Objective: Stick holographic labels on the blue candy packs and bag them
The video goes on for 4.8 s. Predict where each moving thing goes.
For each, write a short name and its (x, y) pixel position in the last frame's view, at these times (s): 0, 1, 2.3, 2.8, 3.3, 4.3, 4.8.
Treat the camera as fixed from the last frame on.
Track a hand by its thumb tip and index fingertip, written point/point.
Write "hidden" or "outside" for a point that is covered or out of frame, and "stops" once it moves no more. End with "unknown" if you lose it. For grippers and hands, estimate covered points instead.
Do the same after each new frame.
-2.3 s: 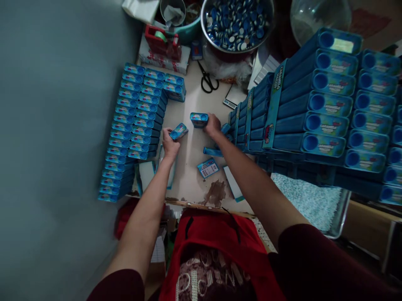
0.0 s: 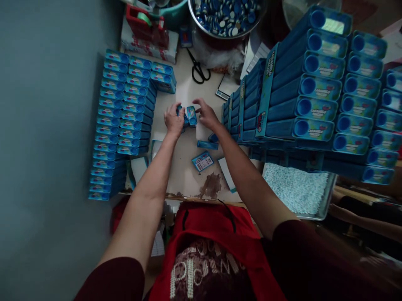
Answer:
blue candy pack: (207, 145) (194, 145) (197, 113) stops
blue candy pack: (214, 137) (214, 137) (210, 135) (210, 128) (206, 112) (208, 141) (208, 141)
blue candy pack: (203, 162) (203, 162) (203, 162) (200, 157) (181, 157) (198, 145) (215, 92)
left hand: (184, 107)/(181, 103) (186, 144)/(182, 140) (184, 144)/(183, 143) (201, 166)/(197, 153) (180, 160)/(180, 148) (192, 143)/(201, 137) (176, 107)/(168, 102)
right hand: (197, 114)/(190, 104) (191, 140)/(194, 136) (217, 134)/(211, 129) (216, 121)/(212, 123) (209, 117)/(203, 109) (206, 140)/(211, 132) (211, 93)/(215, 82)

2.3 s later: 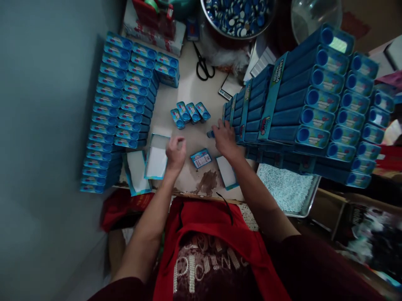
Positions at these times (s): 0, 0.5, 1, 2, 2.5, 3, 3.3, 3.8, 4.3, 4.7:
blue candy pack: (177, 119) (177, 119) (177, 119) (177, 119) (177, 119) (180, 122) (186, 146) (189, 163) stops
blue candy pack: (183, 111) (183, 111) (183, 111) (183, 111) (183, 111) (185, 116) (191, 140) (193, 156) stops
blue candy pack: (193, 112) (193, 112) (193, 112) (193, 112) (193, 112) (192, 115) (196, 135) (197, 149) stops
blue candy pack: (203, 111) (203, 111) (203, 111) (203, 111) (203, 111) (198, 106) (202, 129) (202, 144) stops
blue candy pack: (212, 134) (212, 127) (209, 111) (208, 139) stops
blue candy pack: (201, 159) (199, 154) (181, 153) (200, 142) (219, 91) (217, 108) (216, 118) (214, 133) stops
blue cardboard display tray: (227, 171) (227, 171) (227, 171) (227, 171) (227, 171) (227, 171) (227, 171) (227, 176) (207, 179) (205, 182)
left hand: (185, 141)/(184, 140) (200, 164)/(196, 150) (181, 156)/(180, 144) (196, 141)/(204, 135) (180, 103)/(172, 97) (189, 108)/(185, 100) (191, 130)/(189, 128) (219, 184)/(223, 180) (202, 196)/(203, 196) (194, 146)/(191, 140)
right hand: (219, 133)/(212, 128) (218, 121)/(214, 121) (211, 116)/(206, 107) (209, 138)/(213, 131) (216, 92)/(221, 82) (194, 101)/(202, 99) (198, 127)/(200, 124) (219, 150)/(215, 143) (212, 161)/(211, 154) (189, 170)/(203, 151)

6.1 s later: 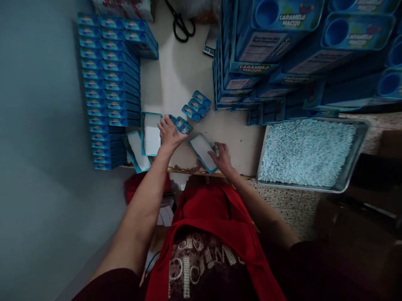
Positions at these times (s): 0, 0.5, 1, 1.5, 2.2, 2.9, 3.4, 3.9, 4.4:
blue candy pack: (173, 121) (176, 121) (174, 121) (174, 132) (201, 138) (194, 136) stops
blue candy pack: (179, 125) (180, 125) (180, 125) (179, 136) (204, 144) (198, 142) stops
blue candy pack: (185, 128) (184, 129) (185, 129) (185, 140) (207, 150) (202, 148) stops
blue candy pack: (191, 113) (191, 113) (191, 113) (191, 113) (191, 113) (191, 113) (198, 115) (186, 99) (191, 92)
blue candy pack: (197, 106) (197, 106) (197, 106) (197, 106) (197, 106) (201, 109) (204, 111) (194, 101) (197, 98)
left hand: (190, 132)/(170, 114) (185, 130)/(171, 111) (188, 134)/(171, 113) (186, 147)/(164, 125) (206, 153)/(197, 133) (202, 121)/(215, 101) (199, 120)/(215, 102) (203, 99)/(188, 101) (208, 107)/(189, 86)
right hand: (210, 151)/(213, 143) (180, 129)/(182, 118) (197, 134)/(195, 130) (220, 158)/(215, 149) (220, 156)/(214, 148) (217, 153)/(220, 145) (221, 137)/(220, 131) (200, 117)/(206, 101) (219, 130)/(217, 124)

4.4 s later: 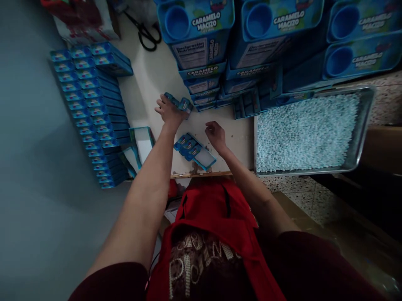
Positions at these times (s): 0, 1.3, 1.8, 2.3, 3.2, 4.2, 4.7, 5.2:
blue candy pack: (182, 142) (182, 142) (182, 142) (179, 137) (163, 90) hidden hidden hidden
blue candy pack: (188, 146) (188, 146) (188, 146) (186, 143) (170, 99) hidden hidden hidden
blue candy pack: (193, 151) (193, 151) (193, 151) (190, 148) (173, 107) hidden hidden hidden
blue candy pack: (171, 100) (198, 159) (189, 160) (188, 156) (162, 115) hidden hidden hidden
blue candy pack: (178, 104) (207, 161) (200, 164) (200, 158) (183, 121) hidden hidden hidden
blue candy pack: (187, 105) (211, 167) (204, 169) (203, 163) (186, 127) hidden hidden hidden
blue cardboard display tray: (199, 155) (199, 156) (195, 157) (194, 151) (179, 112) (184, 88) stops
blue cardboard display tray: (143, 145) (143, 145) (143, 145) (143, 145) (143, 145) (162, 133) (157, 138) (157, 138)
left hand: (190, 110)/(167, 94) (206, 168)/(199, 155) (208, 168)/(193, 156) (209, 165)/(192, 154) unknown
right hand: (206, 130)/(203, 125) (216, 160)/(209, 151) (204, 160)/(203, 151) (204, 158)/(205, 149) (184, 121)/(188, 113) (124, 143)/(124, 131) (116, 145)/(113, 125) (123, 149)/(106, 130)

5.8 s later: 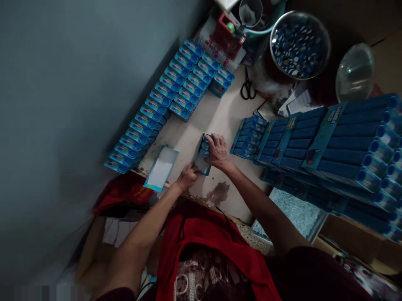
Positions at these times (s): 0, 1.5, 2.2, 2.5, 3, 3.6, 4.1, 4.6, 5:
blue cardboard display tray: (203, 156) hidden (205, 159) (204, 160) (202, 158) (222, 141) (261, 134) stops
blue cardboard display tray: (161, 168) (161, 168) (161, 168) (161, 168) (161, 168) (161, 168) (161, 168) (161, 167) (193, 141)
bunch of three blue candy packs: (209, 146) (210, 146) (210, 146) (210, 146) (208, 145) (231, 130) (275, 120) stops
bunch of three blue candy packs: (184, 103) (191, 177) (205, 169) (205, 169) (204, 169) (244, 157) (267, 140) stops
right hand: (204, 158)/(205, 136) (192, 186)/(190, 159) (204, 176)/(197, 167) (202, 178)/(196, 166) (206, 132)/(206, 133) (249, 166)/(245, 167) (255, 160)/(249, 165) (189, 92)/(202, 70) (186, 99)/(192, 79)

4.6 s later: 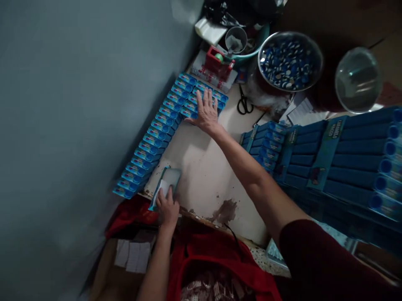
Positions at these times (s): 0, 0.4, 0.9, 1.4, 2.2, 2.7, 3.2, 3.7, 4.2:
blue cardboard display tray: (166, 187) (195, 160) (197, 159) (196, 160) (196, 159) (192, 161) stops
bunch of three blue candy packs: (193, 107) (195, 108) (193, 111) (195, 150) (195, 146) stops
bunch of three blue candy packs: (128, 185) (128, 185) (128, 185) (128, 185) (128, 185) (128, 185) (132, 179) (124, 189) (195, 175)
left hand: (175, 196)/(171, 187) (202, 170)/(200, 161) (190, 167)/(188, 158) (188, 165)/(185, 153) (194, 168)/(185, 157) (143, 195)/(112, 195) (128, 171)/(129, 166) (117, 181)/(119, 174) (175, 187)/(179, 176)
right hand: (186, 116)/(197, 95) (185, 122)/(190, 104) (187, 117)/(193, 98) (197, 160)/(190, 139) (191, 104)/(196, 87) (157, 150)/(160, 143) (134, 199)/(139, 175) (122, 194)/(119, 175) (189, 191)/(185, 180)

